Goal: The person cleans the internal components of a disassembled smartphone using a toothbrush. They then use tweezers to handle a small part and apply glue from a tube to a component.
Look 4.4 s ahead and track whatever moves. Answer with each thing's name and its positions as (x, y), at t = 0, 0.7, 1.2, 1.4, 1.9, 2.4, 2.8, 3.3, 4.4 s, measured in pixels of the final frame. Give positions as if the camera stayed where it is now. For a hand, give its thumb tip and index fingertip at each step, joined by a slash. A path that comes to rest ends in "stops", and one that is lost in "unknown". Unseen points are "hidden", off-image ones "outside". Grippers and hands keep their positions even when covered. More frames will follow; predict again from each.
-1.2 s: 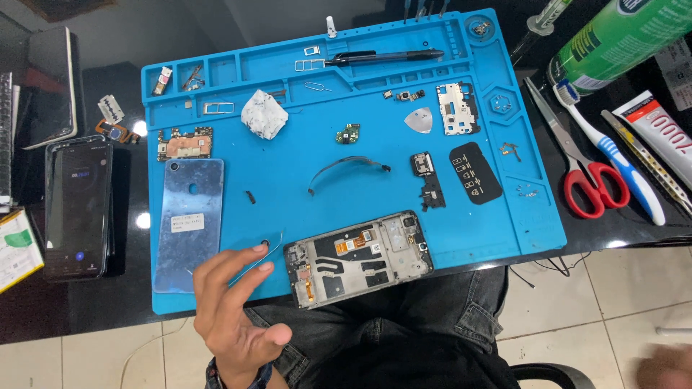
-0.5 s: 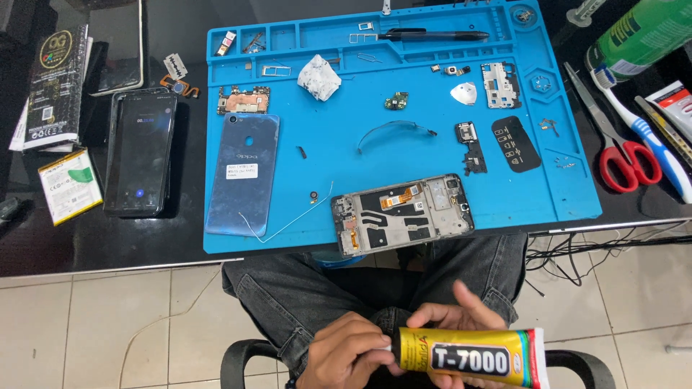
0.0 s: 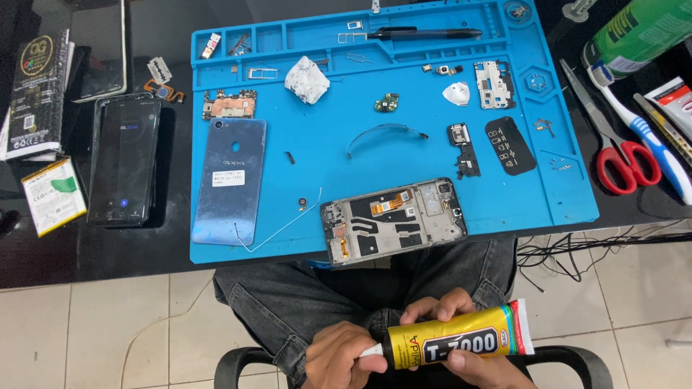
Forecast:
yellow T-7000 glue tube: (454, 338) (472, 348) (472, 349) (476, 348) (499, 357) (485, 294) (446, 257) (455, 234) (513, 299)
small white glue cap: (373, 351) (386, 359) (384, 353) (387, 366) (382, 362) (323, 294) (338, 294) (322, 285) (372, 310)
left hand: (382, 362)/(372, 348) (399, 362)/(392, 353) (397, 376)/(391, 336) (406, 365)/(397, 353) (377, 346)/(363, 367) (361, 308)/(320, 293) (363, 271)/(334, 289) (364, 276)/(322, 281) (378, 309)/(368, 290)
right hand: (450, 352)/(444, 321) (462, 369)/(444, 337) (453, 367)/(439, 340) (463, 366)/(447, 341) (492, 378)/(474, 351) (457, 307)/(453, 259) (403, 256)/(402, 214) (420, 233)/(419, 201) (491, 331)/(486, 270)

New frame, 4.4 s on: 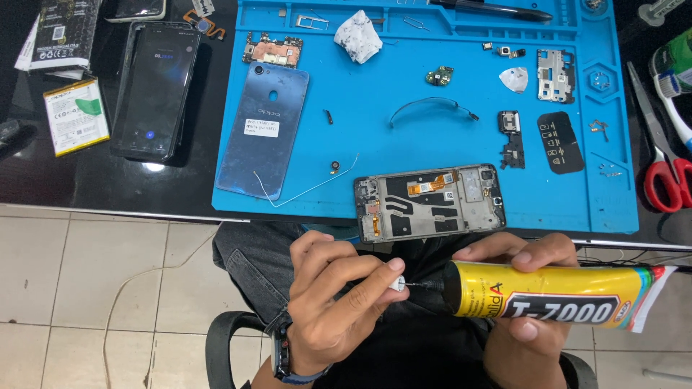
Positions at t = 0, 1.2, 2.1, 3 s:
yellow T-7000 glue tube: (546, 294) (564, 333) (559, 325) (568, 348)
small white glue cap: (397, 283) (411, 304) hidden (468, 293)
left hand: (401, 283)/(397, 262) (412, 300)/(418, 287) (409, 302)/(420, 289) (477, 334)/(455, 264)
right hand: (517, 322)/(519, 262) (513, 352)/(526, 301) (508, 342)/(516, 292) (528, 368)/(533, 304)

